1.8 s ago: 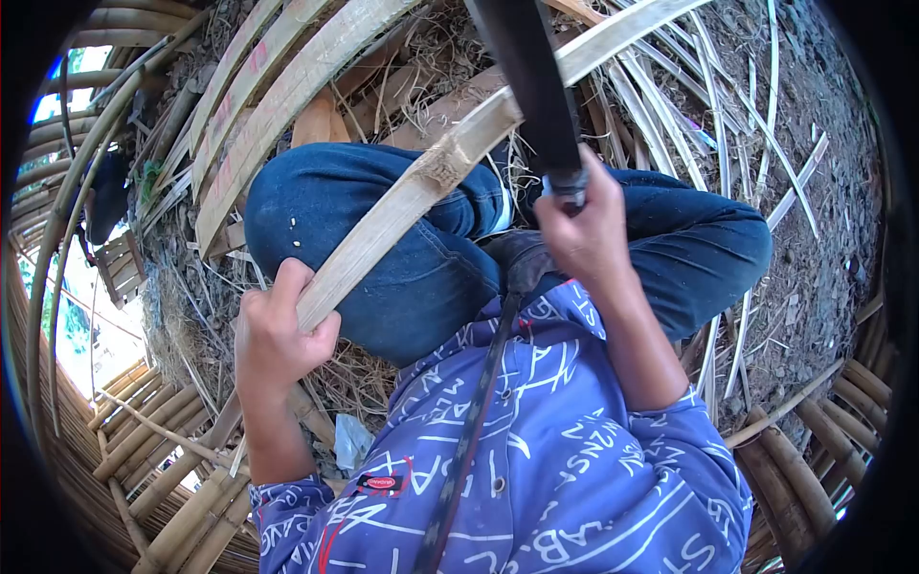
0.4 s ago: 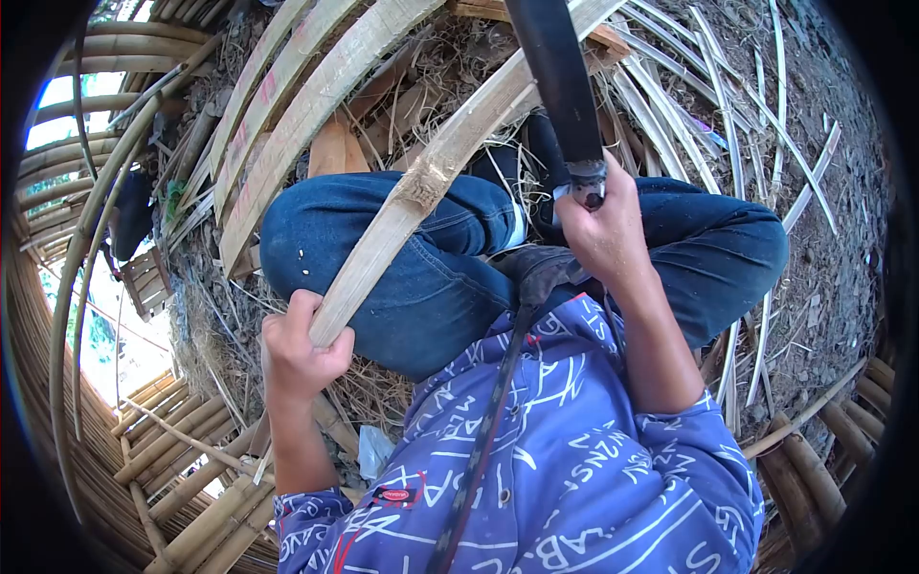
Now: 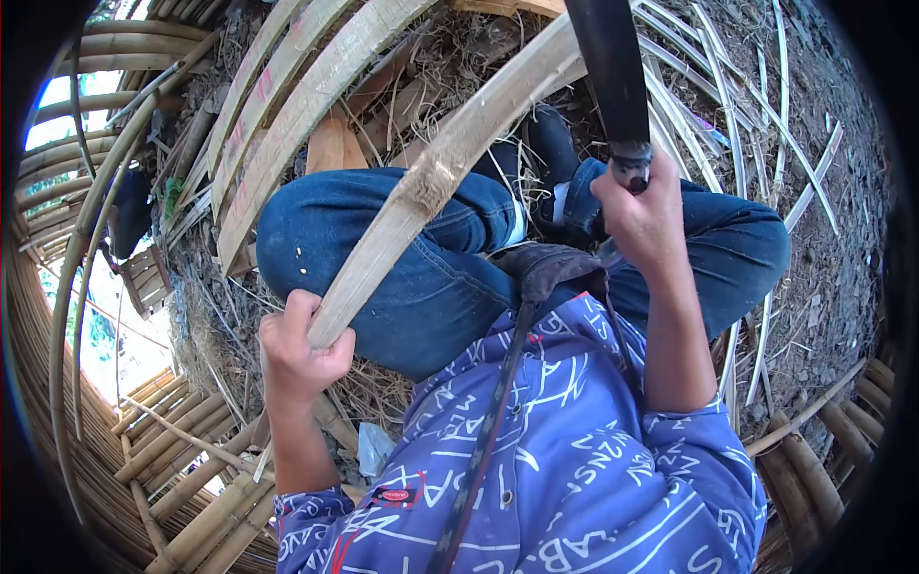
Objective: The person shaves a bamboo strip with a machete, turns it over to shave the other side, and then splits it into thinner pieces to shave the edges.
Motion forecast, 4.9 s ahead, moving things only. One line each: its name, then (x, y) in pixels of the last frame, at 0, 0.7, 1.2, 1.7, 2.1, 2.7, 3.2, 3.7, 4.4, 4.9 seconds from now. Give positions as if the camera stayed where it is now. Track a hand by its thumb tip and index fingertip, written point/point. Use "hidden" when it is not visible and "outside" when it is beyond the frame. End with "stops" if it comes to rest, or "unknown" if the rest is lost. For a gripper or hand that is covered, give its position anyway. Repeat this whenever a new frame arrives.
long bamboo strip: (429, 182) (431, 190) (429, 185) (424, 183) (425, 186) (421, 178) (415, 181) stops
dark-bladed machete: (617, 86) (616, 92) (597, 110) (562, 129) (580, 121) (519, 148) (517, 148) (518, 143) (512, 135) (537, 126)
right hand: (607, 179)/(600, 149) (604, 193)/(597, 170) (585, 212)/(584, 195) (568, 240)/(566, 223) (582, 230)/(581, 215) (540, 248)/(535, 227) (545, 238)/(533, 209) (545, 228)/(537, 202) (540, 220)/(535, 193) (539, 217)/(536, 193)

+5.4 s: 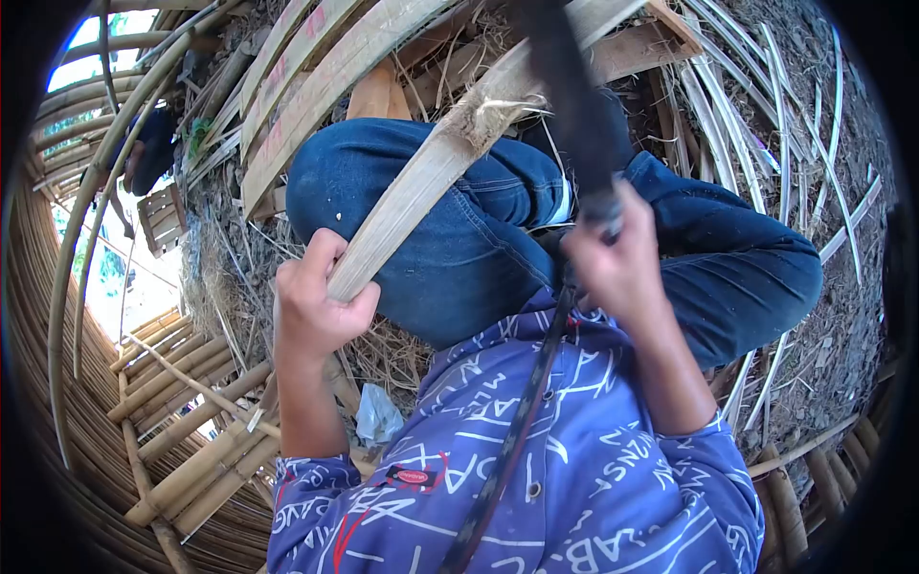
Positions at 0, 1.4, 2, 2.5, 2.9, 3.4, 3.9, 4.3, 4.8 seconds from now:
long bamboo strip: (468, 128) (460, 123) (462, 125) (468, 135) (421, 104) (441, 116) (444, 121) (449, 123) (431, 111)
dark-bladed machete: (580, 129) (599, 77) (623, 19) (647, 35) (827, 92) hidden outside (642, 1) (774, 57)
left hand: (357, 271)/(344, 259) (358, 273)/(339, 261) (353, 270)/(333, 266) (350, 267)/(332, 263) (341, 268)/(324, 265) stops
right hand: (581, 226)/(577, 199) (536, 176)/(563, 167) (505, 128)/(538, 113) (548, 157)/(575, 121) (741, 138)/(753, 137) (780, 196)/(793, 181) (503, 113)/(530, 98) (548, 155)/(575, 141) (710, 171)/(726, 128)

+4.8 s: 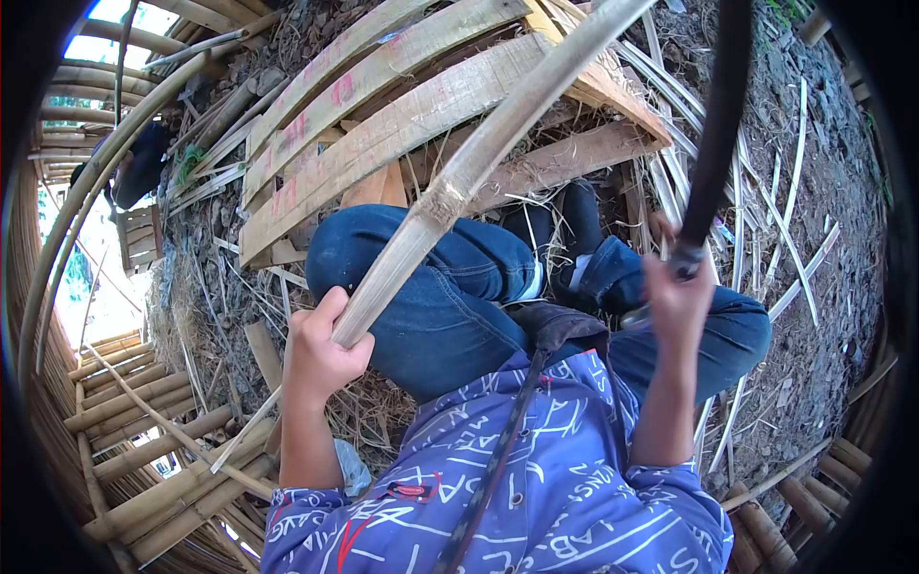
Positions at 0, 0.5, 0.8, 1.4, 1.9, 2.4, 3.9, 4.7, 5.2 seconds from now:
long bamboo strip: (445, 198) (465, 208) (472, 218) (514, 228) (553, 229) (550, 218) (475, 208) (467, 213) (458, 216)
dark-bladed machete: (714, 158) (690, 147) (614, 118) (634, 160) (678, 207) (625, 213) (687, 121) (738, 125) (664, 125)
left hand: (358, 325)/(343, 317) (357, 325)/(342, 322) (367, 320)/(354, 324) (387, 328)/(374, 325) (408, 324)/(404, 316) (415, 317)/(410, 310) (319, 342)/(289, 347) (301, 332)/(284, 350) (295, 337)/(274, 358)
right hand: (654, 251)/(669, 217) (655, 248)/(653, 221) (607, 204)/(612, 180) (612, 220)/(626, 217) (650, 277)/(656, 273) (621, 298)/(628, 278) (681, 229)/(694, 211) (714, 200)/(720, 188) (673, 226)/(674, 210)

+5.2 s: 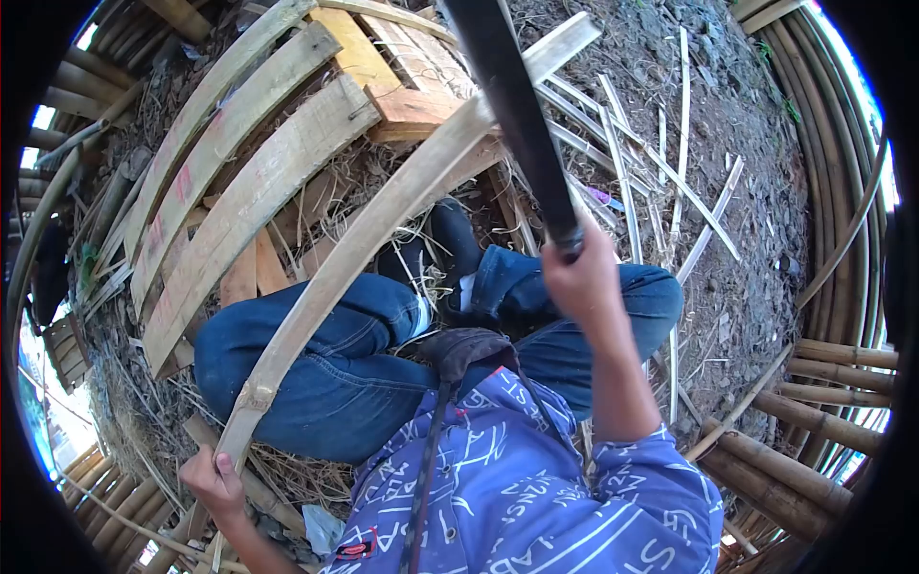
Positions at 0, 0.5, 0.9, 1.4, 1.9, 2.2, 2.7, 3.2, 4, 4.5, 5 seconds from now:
long bamboo strip: (333, 280) (341, 293) (344, 292) (336, 290) (353, 279) (349, 277) (379, 269) (380, 273) (382, 280) (361, 275) (367, 278)
dark-bladed machete: (526, 129) (559, 112) (527, 115) (522, 112) (617, 118) (506, 143) (568, 125) (613, 106) (601, 118) (421, 171) (446, 157)
right hand: (555, 239)/(554, 219) (580, 210)/(583, 199) (562, 209)/(561, 195) (546, 195)/(546, 182) (603, 190)/(604, 176) (535, 234)/(539, 214) (584, 209)/(585, 190) (597, 193)/(602, 180) (587, 218)/(596, 200) (502, 291)/(509, 266) (540, 265)/(544, 235)

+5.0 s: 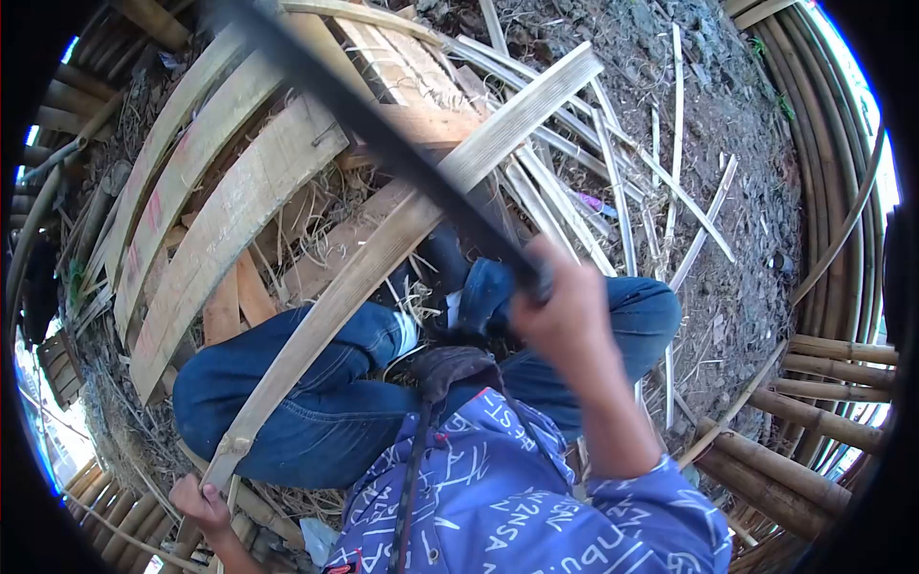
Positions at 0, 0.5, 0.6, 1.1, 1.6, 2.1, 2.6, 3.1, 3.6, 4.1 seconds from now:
long bamboo strip: (345, 294) (358, 299) (348, 281) (329, 313) (316, 327) (312, 346) (316, 348) (294, 334) (300, 346) (301, 347)
dark-bladed machete: (416, 169) (614, 125) (486, 151) (383, 179) (522, 151) (353, 234) (499, 195) (398, 236) (443, 226) (424, 248)
left hand: (206, 479)/(200, 491) (207, 474)/(200, 483) (205, 476)/(201, 486) (207, 478)/(201, 493) (216, 471)/(209, 488) (219, 465)/(210, 488) (237, 452)/(224, 469) (239, 445)/(229, 471) (248, 443)/(235, 469) (242, 439)/(233, 463)
right hand: (523, 286)/(527, 254) (584, 223)/(589, 226) (506, 279)/(513, 268) (498, 302)/(501, 270) (519, 271)/(528, 247) (456, 356)/(457, 324) (512, 296)/(516, 273) (441, 344)/(442, 317) (467, 344)/(465, 317) (464, 354)/(457, 319)

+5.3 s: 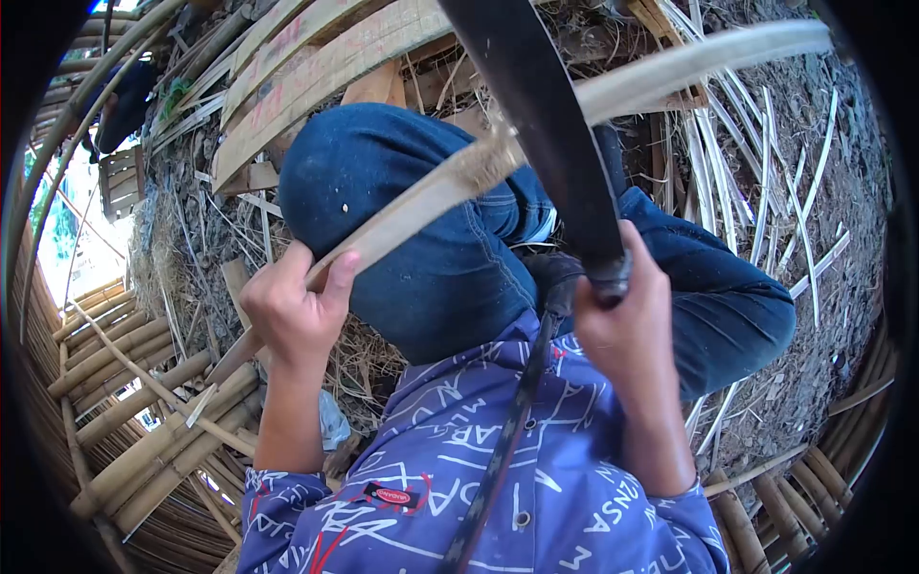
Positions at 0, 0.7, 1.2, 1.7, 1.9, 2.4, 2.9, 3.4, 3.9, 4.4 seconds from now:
long bamboo strip: (481, 165) (471, 168) (447, 189) (551, 196) (642, 253) (690, 273) (698, 284) (754, 315) (718, 287) (789, 227)
dark-bladed machete: (556, 143) (536, 153) (495, 159) (705, 127) (844, 174) (837, 223) (859, 241) (884, 323) (873, 364) (822, 464)
left hand: (355, 241)/(308, 275) (361, 242)/(313, 276) (358, 238)/(317, 271) (397, 261)/(324, 303) (480, 286)/(398, 309) (660, 297)/(651, 248) (545, 196)/(527, 187) (629, 355)/(666, 239) (530, 439)/(530, 381) (812, 394)/(814, 348)
right hand: (603, 267)/(604, 236) (570, 286)/(562, 238) (557, 288)/(554, 247) (627, 247)/(640, 235) (740, 232)/(733, 214) (731, 251)/(716, 241) (767, 255)/(768, 257) (828, 303)/(827, 301) (856, 331)/(850, 338) (834, 407)/(826, 407)

